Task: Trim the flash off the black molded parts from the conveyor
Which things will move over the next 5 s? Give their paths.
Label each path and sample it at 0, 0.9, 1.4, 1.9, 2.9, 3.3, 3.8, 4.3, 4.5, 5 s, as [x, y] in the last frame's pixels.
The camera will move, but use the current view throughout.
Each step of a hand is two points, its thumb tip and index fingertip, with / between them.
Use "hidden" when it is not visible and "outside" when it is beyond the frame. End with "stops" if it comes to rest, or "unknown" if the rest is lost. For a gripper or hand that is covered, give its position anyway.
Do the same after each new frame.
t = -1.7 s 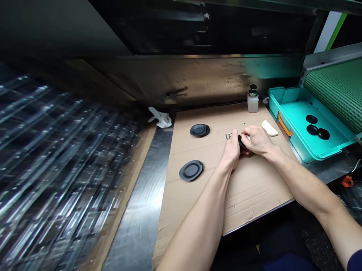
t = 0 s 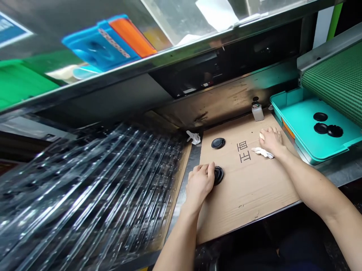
black molded disc: [217, 174] [212, 178] hidden hidden [205, 180] stops
black molded disc: [335, 131] [335, 131] [311, 127] [281, 122] [238, 149] [235, 146] [240, 148] stops
cream half-round sponge: [262, 136] [268, 132] hidden hidden [232, 143] [228, 149] [236, 135] [240, 135] [237, 139] [240, 148]
left hand: [215, 165]/[213, 167] [223, 170]/[218, 162] [340, 134]/[338, 132] [281, 123]/[281, 111] [230, 138]/[242, 142] [227, 139]/[240, 141] [234, 142]/[242, 136] [233, 142]/[240, 138] [234, 141]/[241, 139] [235, 139]/[244, 137]

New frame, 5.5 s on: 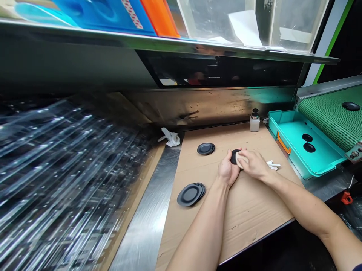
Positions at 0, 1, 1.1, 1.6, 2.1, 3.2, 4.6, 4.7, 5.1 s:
black molded disc: [235, 157] [236, 159] [233, 160] [232, 158] [235, 157] [237, 157] [245, 165] stops
cream half-round sponge: [240, 160] [240, 147] [235, 154] [235, 158] [244, 159] [258, 144] [269, 147] stops
white cloth-wrapped trimming tool: [273, 166] [273, 166] [273, 166] [273, 166] [273, 166] [273, 166] [247, 158] stops
left hand: [231, 150]/[241, 149] [232, 151]/[240, 150] [232, 151]/[242, 149] [228, 152]/[239, 147] [228, 150]/[238, 149] [229, 151]/[238, 148] [239, 150]/[248, 167] stops
right hand: [242, 158]/[237, 154] [237, 154]/[242, 149] [236, 155]/[240, 150] [235, 157]/[238, 151] [243, 156]/[240, 152] [258, 142]/[258, 138] [245, 157]/[246, 161] [246, 159]/[248, 161] [247, 159]/[249, 162]

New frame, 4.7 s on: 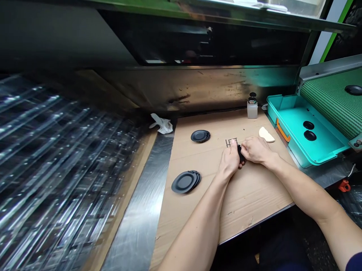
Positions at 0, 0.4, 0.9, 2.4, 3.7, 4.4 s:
black molded disc: [241, 154] [242, 154] [242, 156] [230, 145] [235, 154] [200, 137]
cream half-round sponge: [266, 135] [266, 135] [266, 135] [245, 135] [258, 132] [257, 134]
white cloth-wrapped trimming tool: [243, 147] [244, 147] [245, 148] hidden [259, 156] [259, 156]
left hand: [235, 138]/[245, 157] [236, 139]/[245, 157] [236, 140]/[246, 157] [223, 142]/[232, 137] [232, 145]/[227, 146] [202, 144]/[204, 130]
right hand: [242, 147]/[244, 150] [243, 148]/[245, 151] [243, 147]/[245, 150] [243, 142]/[243, 141] [256, 135]/[256, 131] [255, 137]/[254, 135]

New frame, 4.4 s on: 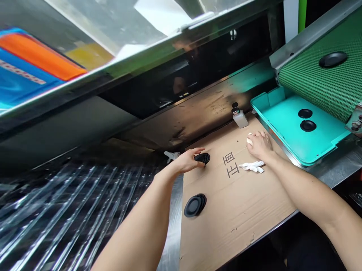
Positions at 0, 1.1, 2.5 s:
stack of black molded discs: [204, 159] [287, 263] [266, 233]
orange air blow gun: hidden [358, 171] [302, 265]
left hand: [204, 163]/[205, 149] outside/[292, 250] [263, 218]/[267, 219]
right hand: [249, 142]/[249, 140] [348, 178]/[353, 170] outside

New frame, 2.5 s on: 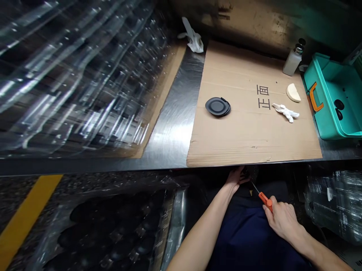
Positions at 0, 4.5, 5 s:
orange air blow gun: [266, 200] [343, 170] [343, 170]
left hand: [245, 164]/[245, 167] [262, 51]/[243, 43] outside
right hand: [267, 205]/[271, 206] [288, 152]/[280, 150] unknown

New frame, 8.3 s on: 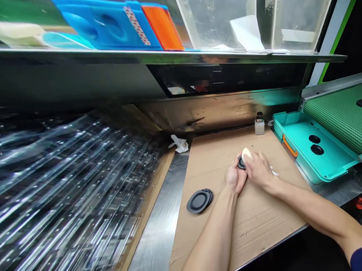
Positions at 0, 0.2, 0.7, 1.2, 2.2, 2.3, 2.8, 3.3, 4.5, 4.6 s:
black molded disc: [242, 163] [245, 163] [246, 162] [246, 161] [244, 164] [242, 164] [238, 162] [241, 161] [254, 171] [254, 171]
cream half-round sponge: [246, 154] [250, 148] [250, 155] [250, 152] [248, 160] [247, 162] [269, 142] [261, 151] stops
white cloth-wrapped trimming tool: [274, 172] [274, 172] [274, 172] [274, 172] [274, 172] [274, 172] [274, 172] [281, 168] [268, 178] [268, 179]
left hand: [237, 157]/[241, 151] [238, 157]/[242, 152] [239, 156]/[247, 152] [238, 157]/[245, 152] [237, 158]/[244, 155] [235, 158]/[243, 155] [230, 156]/[239, 153] [235, 157]/[243, 150] [249, 154]/[260, 169] [251, 155]/[260, 170]
right hand: [245, 166]/[241, 159] [250, 159]/[246, 150] [251, 156]/[250, 149] [247, 159]/[248, 155] [248, 159]/[248, 157] [249, 157]/[250, 154] [270, 141]/[270, 138] [275, 152]/[277, 150] [257, 164]/[259, 169] [258, 164]/[260, 169]

